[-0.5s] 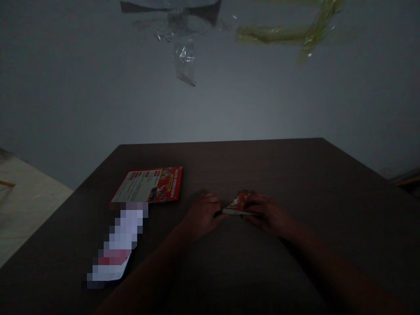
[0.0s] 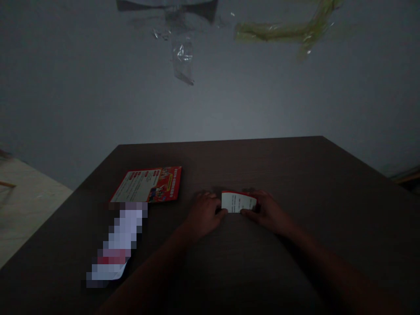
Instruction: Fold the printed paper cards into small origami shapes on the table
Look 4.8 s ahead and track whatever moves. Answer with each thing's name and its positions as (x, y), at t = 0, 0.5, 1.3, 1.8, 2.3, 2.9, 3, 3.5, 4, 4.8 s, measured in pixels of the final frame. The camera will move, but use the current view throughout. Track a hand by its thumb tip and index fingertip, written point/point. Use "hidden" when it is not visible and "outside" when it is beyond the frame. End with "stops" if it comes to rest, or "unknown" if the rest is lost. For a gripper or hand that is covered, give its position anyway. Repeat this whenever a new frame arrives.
left hand: (226, 212)/(221, 213) (225, 210)/(222, 213) (224, 210)/(222, 212) (226, 210)/(222, 210) (225, 210)/(222, 211) (224, 210)/(221, 210) (222, 210)/(220, 210) (219, 210)/(218, 212) (219, 211)/(217, 207) (222, 204)/(221, 205)
right hand: (245, 210)/(241, 196) (243, 208)/(246, 206) (237, 207)/(243, 196) (232, 208)/(243, 192) (240, 208)/(246, 190) (248, 209)/(251, 191) (248, 208)/(251, 190) (251, 208)/(253, 191) (256, 208)/(255, 192) (251, 204)/(249, 187)

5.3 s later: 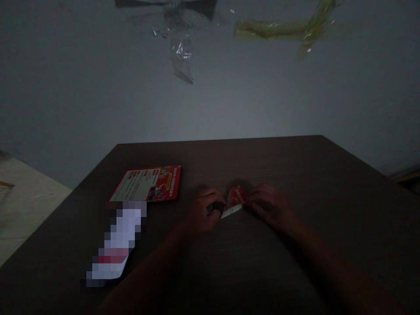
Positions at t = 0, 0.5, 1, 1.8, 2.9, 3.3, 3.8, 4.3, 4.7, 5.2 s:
folded printed paper flyer: (234, 202) (233, 204) (232, 203) (233, 202) (238, 197) (237, 196) (238, 194) stops
left hand: (217, 210)/(226, 205) (221, 202)/(221, 201) (222, 202)/(225, 202) (220, 211)/(225, 206) (222, 209)/(225, 203) (224, 210)/(227, 202) (228, 214)/(231, 206) (236, 218)/(236, 203) (235, 217)/(233, 202) (234, 216)/(228, 200)
right hand: (250, 204)/(246, 204) (248, 208)/(246, 210) (234, 227)/(228, 220) (240, 220)/(233, 217) (242, 203)/(242, 209) (241, 199)/(242, 205) stops

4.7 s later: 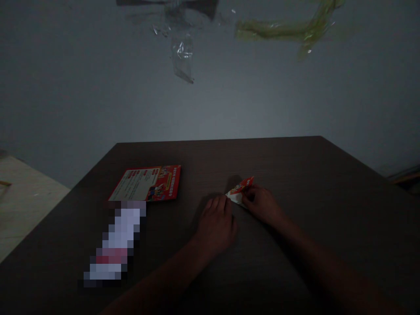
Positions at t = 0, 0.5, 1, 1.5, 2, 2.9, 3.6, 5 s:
left hand: (235, 218)/(233, 202) (234, 217)/(229, 201) (235, 216)/(229, 201) (235, 216)/(230, 200) (234, 216)/(229, 201) (224, 209)/(228, 199) stops
right hand: (244, 197)/(244, 203) (245, 198)/(244, 204) (245, 197)/(246, 204) (244, 197)/(246, 204) (245, 198)/(243, 194) (232, 209)/(228, 201) (233, 210)/(231, 203) (244, 215)/(241, 213)

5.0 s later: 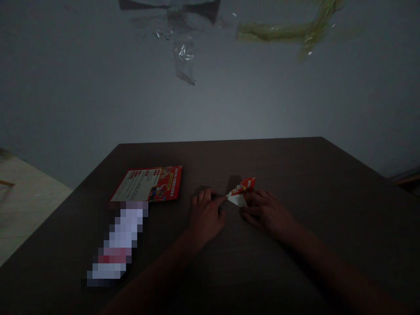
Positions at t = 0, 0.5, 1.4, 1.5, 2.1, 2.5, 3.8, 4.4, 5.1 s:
folded printed paper flyer: (241, 192) (242, 194) (239, 190) (238, 189) (239, 215) (237, 225) (238, 223) (237, 219) (235, 215)
left hand: (222, 210)/(227, 198) (221, 210)/(227, 198) (231, 203)/(235, 199) (233, 204)/(236, 201) (237, 206)/(237, 206) (238, 205)/(237, 208) (235, 200)/(234, 205) (234, 197)/(233, 202) (231, 193)/(231, 198)
right hand: (244, 215)/(242, 214) (252, 217)/(251, 219) (246, 207)/(242, 196) (244, 207)/(239, 198) (243, 209)/(239, 214) (238, 210)/(238, 215) (236, 205)/(237, 212) (238, 201)/(239, 210) (236, 197)/(234, 202)

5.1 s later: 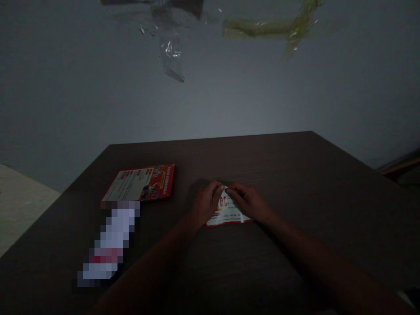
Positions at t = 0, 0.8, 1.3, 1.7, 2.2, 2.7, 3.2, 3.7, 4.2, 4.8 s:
left hand: (223, 188)/(224, 193) (225, 190)/(225, 195) (225, 202)/(227, 200) (225, 205)/(228, 204) (226, 210)/(231, 207) (231, 228)/(232, 208) (232, 223)/(233, 212) (229, 218)/(232, 212) (228, 214)/(229, 212) (230, 212)/(230, 211)
right hand: (228, 191)/(226, 197) (228, 189)/(226, 193) (230, 193)/(227, 189) (235, 202)/(230, 202) (237, 224)/(229, 205) (242, 226)/(232, 208) (243, 224)/(234, 213) unknown

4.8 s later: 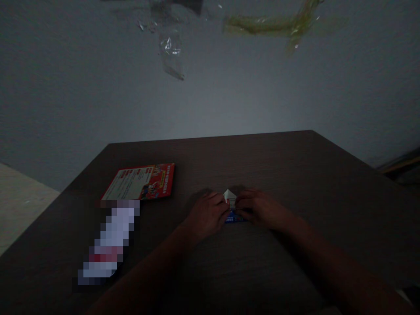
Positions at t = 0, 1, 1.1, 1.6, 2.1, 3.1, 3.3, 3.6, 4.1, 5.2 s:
left hand: (230, 212)/(229, 210) (230, 208)/(225, 208) (229, 208)/(225, 207) (220, 207)/(212, 210) (215, 209)/(203, 214) (221, 208)/(215, 190) (222, 208)/(215, 190) (222, 207)/(214, 190) (222, 207)/(215, 190) (221, 203)/(218, 199)
right hand: (238, 213)/(237, 214) (235, 205)/(239, 206) (234, 206)/(239, 205) (233, 205)/(237, 203) (233, 206)/(237, 202) (231, 207)/(236, 200) (232, 207)/(236, 200) (240, 207)/(242, 198) (253, 206)/(252, 199) (243, 198)/(245, 197)

